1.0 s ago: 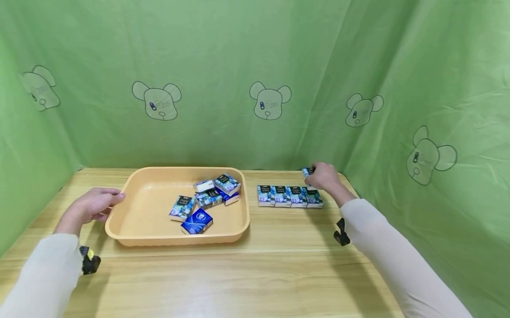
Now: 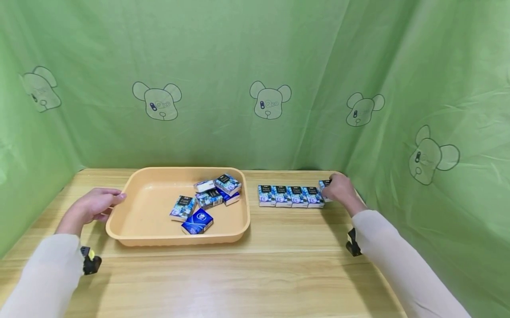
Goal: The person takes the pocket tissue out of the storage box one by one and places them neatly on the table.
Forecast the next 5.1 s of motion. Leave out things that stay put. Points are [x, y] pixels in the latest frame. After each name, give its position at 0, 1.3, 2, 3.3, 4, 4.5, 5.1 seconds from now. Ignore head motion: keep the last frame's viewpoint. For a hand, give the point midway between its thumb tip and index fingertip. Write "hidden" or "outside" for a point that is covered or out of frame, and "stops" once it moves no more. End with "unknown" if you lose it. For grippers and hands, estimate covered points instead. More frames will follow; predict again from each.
right hand: [340, 185] [338, 189] [339, 191] [339, 191] [339, 191] [331, 184] [297, 176]

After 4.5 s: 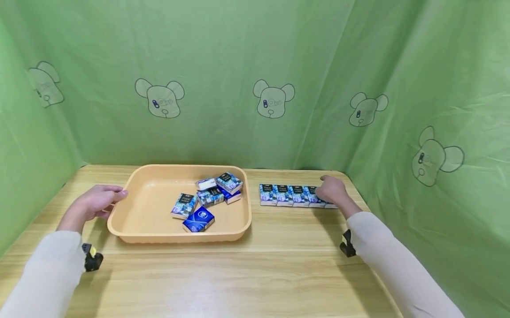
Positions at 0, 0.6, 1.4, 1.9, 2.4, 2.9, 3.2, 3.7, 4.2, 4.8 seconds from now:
right hand: [333, 185] [298, 176] [254, 182] [233, 193] [218, 201] [208, 213] stops

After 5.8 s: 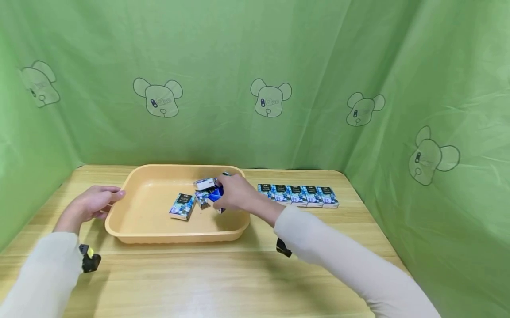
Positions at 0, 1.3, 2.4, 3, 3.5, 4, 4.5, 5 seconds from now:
dark blue tissue pack: [218, 198] [260, 196] [262, 218] [262, 218] [261, 217] [260, 213] stops
right hand: [229, 194] [274, 194] [273, 215] [273, 213] [272, 213] [272, 210] stops

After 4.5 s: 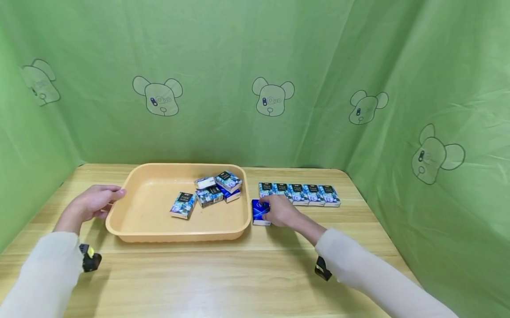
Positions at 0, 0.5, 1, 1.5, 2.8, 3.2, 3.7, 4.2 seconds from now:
right hand: [273, 208] [274, 208] [273, 206] [268, 187] [238, 188] [237, 192] stops

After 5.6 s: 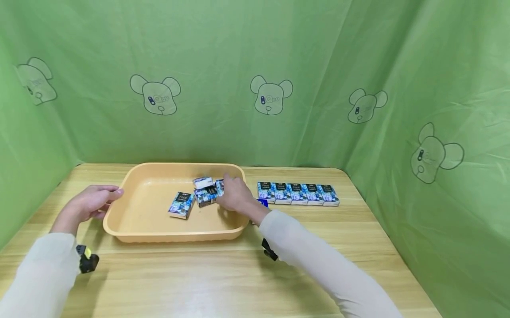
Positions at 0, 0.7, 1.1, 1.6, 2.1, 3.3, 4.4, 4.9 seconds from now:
light blue floral tissue pack: [223, 188] [233, 175] [246, 170] [262, 181] [271, 194] [276, 208] hidden [277, 211]
right hand: [235, 187] [245, 172] [258, 168] [273, 177] [280, 190] [285, 203] unknown

